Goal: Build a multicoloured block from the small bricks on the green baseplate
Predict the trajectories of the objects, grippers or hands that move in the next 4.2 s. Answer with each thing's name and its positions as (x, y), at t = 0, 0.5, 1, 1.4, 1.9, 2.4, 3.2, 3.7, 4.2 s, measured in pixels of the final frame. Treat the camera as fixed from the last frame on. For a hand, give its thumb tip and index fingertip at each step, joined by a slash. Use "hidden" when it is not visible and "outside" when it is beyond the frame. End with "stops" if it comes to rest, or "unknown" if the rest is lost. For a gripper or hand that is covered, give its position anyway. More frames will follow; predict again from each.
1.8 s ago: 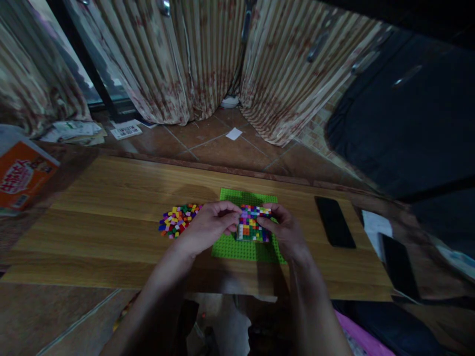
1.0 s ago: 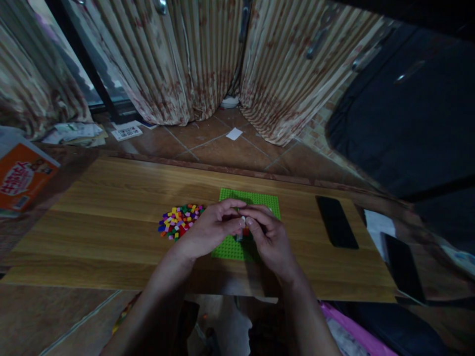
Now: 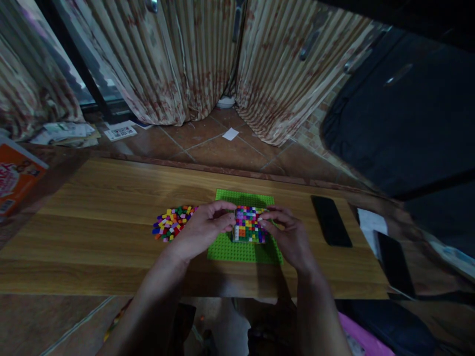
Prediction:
handful of small coloured bricks: hidden hidden hidden hidden hidden hidden hidden (191, 208) (164, 202)
left hand: (239, 216)/(240, 210) (237, 215)/(237, 211) (238, 216)/(239, 212) (237, 217)/(239, 213) (188, 186)/(187, 185) (174, 186)/(175, 183) (176, 187)/(177, 186) (195, 196)/(195, 196) (166, 188)/(164, 187)
right hand: (261, 221)/(261, 220) (257, 219)/(261, 214) (256, 220)/(261, 212) (256, 220)/(261, 212) (226, 226)/(223, 226) (197, 240)/(192, 236) (191, 229)/(187, 231) (202, 213)/(197, 208) (190, 253)/(190, 240)

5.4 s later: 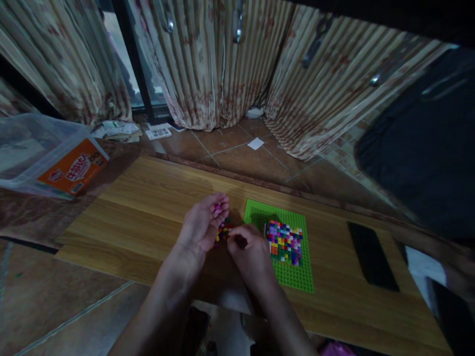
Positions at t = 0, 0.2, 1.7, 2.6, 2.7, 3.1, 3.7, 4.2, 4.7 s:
handful of small coloured bricks: (217, 209) hidden (206, 206) (207, 207) (208, 208) (227, 216) (244, 227) (269, 237) (273, 241)
small orange brick: hidden hidden hidden hidden hidden hidden (253, 220) (279, 218) (287, 225)
left hand: (223, 199)/(224, 198) (237, 205)/(240, 207) (212, 195)/(212, 192) (214, 196)/(213, 194) (214, 196)/(213, 194) (233, 205)/(235, 204) (252, 214)/(253, 213) (284, 222)/(274, 231) (291, 228)/(285, 236)
right hand: (233, 238)/(227, 239) (237, 223)/(234, 219) (232, 241)/(224, 233) (234, 240)/(226, 234) (235, 239)/(227, 233) (237, 223)/(233, 214) (260, 224)/(253, 217) (282, 228)/(276, 219) (295, 232)/(287, 226)

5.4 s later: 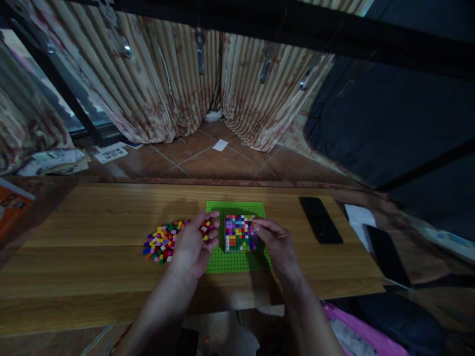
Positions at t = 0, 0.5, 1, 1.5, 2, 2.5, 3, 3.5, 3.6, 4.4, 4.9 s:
handful of small coloured bricks: (206, 229) (209, 230) (209, 229) (211, 230) (215, 227) (219, 231) (220, 236) (221, 241) (220, 240) (209, 231) (209, 230)
small magenta brick: hidden hidden hidden hidden hidden (228, 227) (231, 223) (232, 221) (233, 222) (252, 224) (254, 225)
left hand: (209, 213)/(217, 214) (213, 218)/(219, 214) (215, 217)/(219, 215) (216, 218)/(221, 215) (217, 212)/(227, 212) (222, 215)/(232, 213) (228, 222)/(232, 220) (234, 225)/(234, 226) (234, 225)/(234, 226) (216, 217)/(219, 215) (216, 216)/(219, 215)
right hand: (253, 226)/(253, 223) (250, 227)/(251, 223) (249, 226)/(256, 216) (248, 225)/(254, 215) (249, 222)/(246, 216) (231, 233)/(225, 223) (237, 227)/(232, 223) (238, 229)/(234, 221) (240, 228)/(236, 223) (251, 229)/(254, 225) (250, 227)/(258, 223)

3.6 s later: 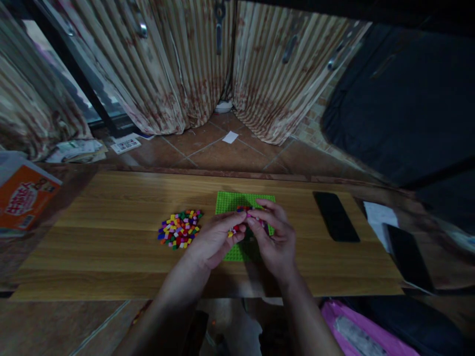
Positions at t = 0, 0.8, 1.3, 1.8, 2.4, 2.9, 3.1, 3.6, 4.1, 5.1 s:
handful of small coloured bricks: (233, 230) (222, 220) (222, 220) (223, 221) (225, 220) (227, 218) (228, 218) (228, 219) (222, 218) (221, 219)
small magenta brick: (246, 213) (264, 217) (266, 217) (265, 217) hidden hidden hidden hidden hidden hidden
left hand: (247, 216)/(247, 217) (228, 208)/(232, 206) (228, 207)/(231, 206) (229, 208)/(233, 206) (223, 199)/(234, 203) (225, 198)/(239, 206) (226, 197)/(241, 205) (225, 198)/(240, 204) (222, 203)/(230, 205) (225, 205)/(228, 204)
right hand: (253, 220)/(249, 214) (263, 221)/(266, 217) (262, 220)/(270, 216) (262, 219)/(269, 216) (242, 228)/(235, 223) (232, 230)/(222, 225) (232, 227)/(224, 224) (237, 226)/(231, 224) (275, 210)/(272, 206) (268, 217)/(268, 216)

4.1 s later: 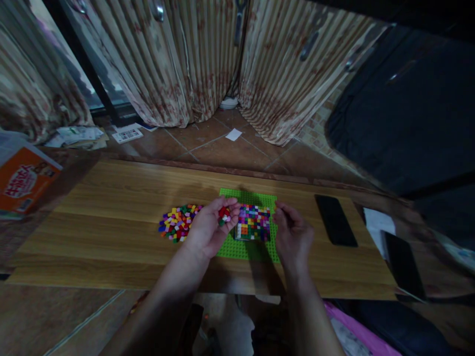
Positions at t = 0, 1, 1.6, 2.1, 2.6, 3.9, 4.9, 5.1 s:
small yellow brick: hidden hidden hidden hidden hidden (232, 212) (236, 218) (251, 213)
left hand: (225, 199)/(234, 201) (228, 202)/(232, 201) (228, 202)/(231, 201) (229, 202)/(233, 201) (220, 197)/(227, 197) (220, 196)/(240, 184) (224, 199)/(239, 189) (211, 194)/(225, 186)
right hand: (278, 210)/(274, 206) (270, 216)/(269, 215) (271, 215)/(269, 214) (272, 213)/(270, 215) (242, 236)/(254, 203) (240, 221)/(237, 208) (239, 220)/(234, 217) (253, 215)/(250, 213)

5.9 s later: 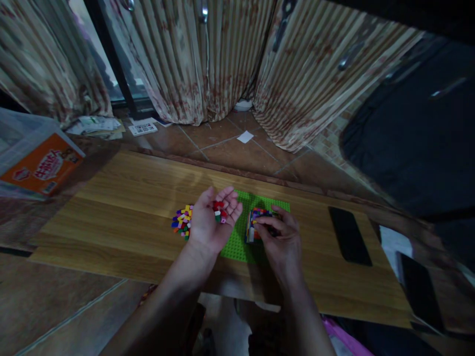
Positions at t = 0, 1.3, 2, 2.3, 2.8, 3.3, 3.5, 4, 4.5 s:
handful of small coloured bricks: (220, 212) (222, 212) (233, 216) (238, 218) (237, 219) (235, 219) (235, 219) (231, 219) (229, 217)
small red brick: hidden hidden hidden hidden hidden (242, 219) (242, 219) (251, 220) (260, 218)
left hand: (214, 189)/(229, 189) (217, 190)/(231, 190) (224, 188)/(247, 192) (230, 188)/(255, 194) (230, 190)/(253, 194) (230, 191)/(250, 196) (232, 192)/(248, 195) (231, 194)/(243, 198) (229, 195)/(242, 197)
right hand: (257, 223)/(255, 221) (256, 222)/(253, 223) (248, 229)/(245, 223) (244, 228)/(241, 216) (245, 228)/(241, 224) (246, 226)/(242, 223) (247, 226)/(242, 221) (252, 225)/(247, 219) (262, 223)/(256, 219)

